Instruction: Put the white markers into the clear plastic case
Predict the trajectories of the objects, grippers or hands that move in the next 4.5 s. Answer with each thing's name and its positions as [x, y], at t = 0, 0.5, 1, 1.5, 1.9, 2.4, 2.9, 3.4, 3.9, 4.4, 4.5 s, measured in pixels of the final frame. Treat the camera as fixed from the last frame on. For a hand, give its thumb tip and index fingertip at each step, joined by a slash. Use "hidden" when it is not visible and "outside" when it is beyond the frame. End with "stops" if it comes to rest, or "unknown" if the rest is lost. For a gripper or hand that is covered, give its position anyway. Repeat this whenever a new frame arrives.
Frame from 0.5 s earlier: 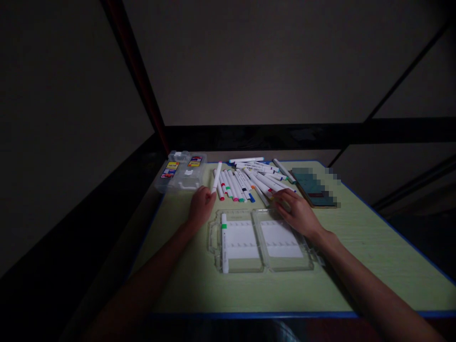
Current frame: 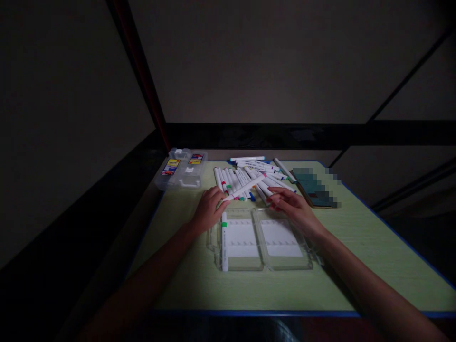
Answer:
white marker with pink end: [244, 188] [250, 201] [249, 200] [249, 201] [247, 201] [242, 202] [241, 209] [240, 211] stops
left hand: [228, 202]/[227, 204] [231, 205]/[230, 205] [227, 196]/[228, 193] [228, 199]/[230, 196] [226, 196]/[228, 193] [222, 194]/[221, 189] [224, 193]/[223, 192] [225, 195]/[224, 198] stops
right hand: [274, 198]/[268, 191] [274, 199]/[267, 198] [267, 208]/[264, 203] [265, 213]/[264, 205] [266, 210]/[262, 204] [262, 217]/[257, 208] [260, 232]/[251, 224] [260, 238]/[250, 230] [261, 240]/[250, 232] stops

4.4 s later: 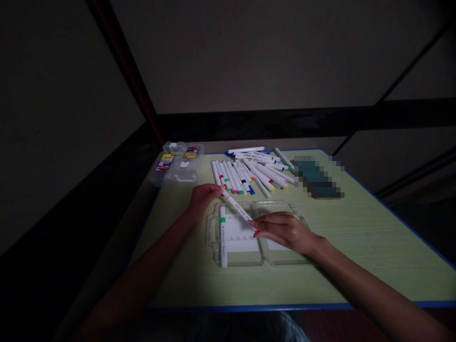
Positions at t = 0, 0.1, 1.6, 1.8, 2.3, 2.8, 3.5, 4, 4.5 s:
white marker with pink end: [239, 208] [239, 208] [235, 212] [234, 217] [233, 223] [231, 226] [228, 234] stops
left hand: [224, 191]/[223, 193] [224, 190]/[223, 193] [227, 193]/[226, 190] [229, 196]/[229, 192] [231, 200]/[231, 200] [231, 201]/[230, 202] [231, 205]/[230, 206] stops
right hand: [258, 237]/[249, 228] [258, 237]/[250, 228] [249, 246]/[240, 239] [245, 251]/[237, 244] [236, 255]/[232, 249] [233, 256]/[231, 251] [232, 261]/[230, 257] [254, 253]/[234, 248] [253, 250]/[230, 248]

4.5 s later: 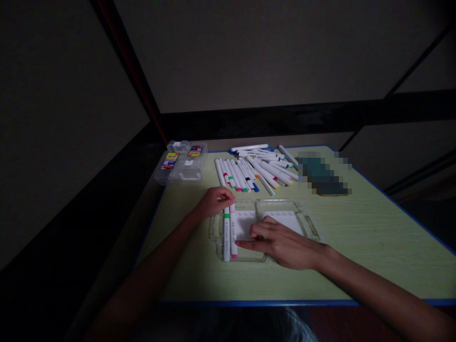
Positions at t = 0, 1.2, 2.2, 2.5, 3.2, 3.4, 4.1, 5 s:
left hand: [233, 202]/[233, 203] [233, 211]/[234, 202] [234, 209]/[230, 207] [234, 209]/[230, 207] [233, 208]/[230, 207] [233, 209]/[229, 207] [233, 210]/[230, 207] [213, 193]/[225, 181]

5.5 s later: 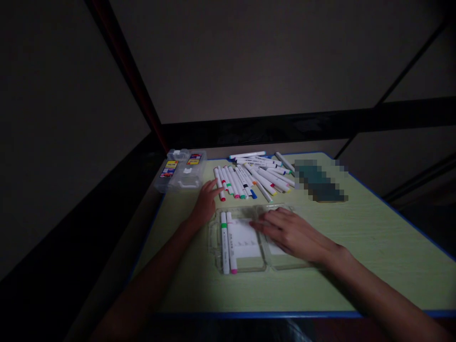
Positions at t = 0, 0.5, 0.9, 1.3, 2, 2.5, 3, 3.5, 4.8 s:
white marker with red ends: [219, 184] [218, 187] [215, 189] [214, 183] [246, 193] [250, 189] [246, 204] [246, 210] [238, 232]
left hand: [210, 201]/[224, 188] [214, 198]/[226, 190] [216, 199]/[221, 198] [214, 187]/[215, 184] [231, 189]/[229, 184] [235, 176]/[225, 170] [237, 182]/[233, 176] [238, 185]/[233, 181] [235, 209]/[235, 204]
right hand: [264, 234]/[249, 229] [283, 204]/[272, 196] [281, 207]/[270, 200] [281, 205]/[271, 197] [275, 200]/[267, 200] [270, 210]/[270, 198] [258, 243]/[250, 229] [256, 248]/[249, 236] [243, 273]/[236, 264]

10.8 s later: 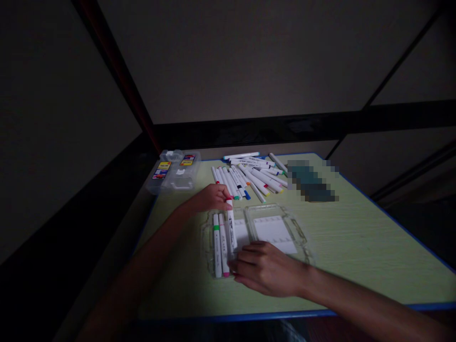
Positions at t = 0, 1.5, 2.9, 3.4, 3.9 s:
white marker with red ends: [232, 231] [238, 209] [272, 177] hidden hidden
left hand: [232, 210]/[228, 201] [231, 184]/[220, 178] [228, 187]/[227, 183] [227, 186]/[225, 185] [220, 185]/[219, 184]
right hand: [235, 278]/[233, 272] [248, 238]/[258, 249] [289, 187]/[286, 187] [284, 189]/[281, 189] [281, 189]/[278, 190]

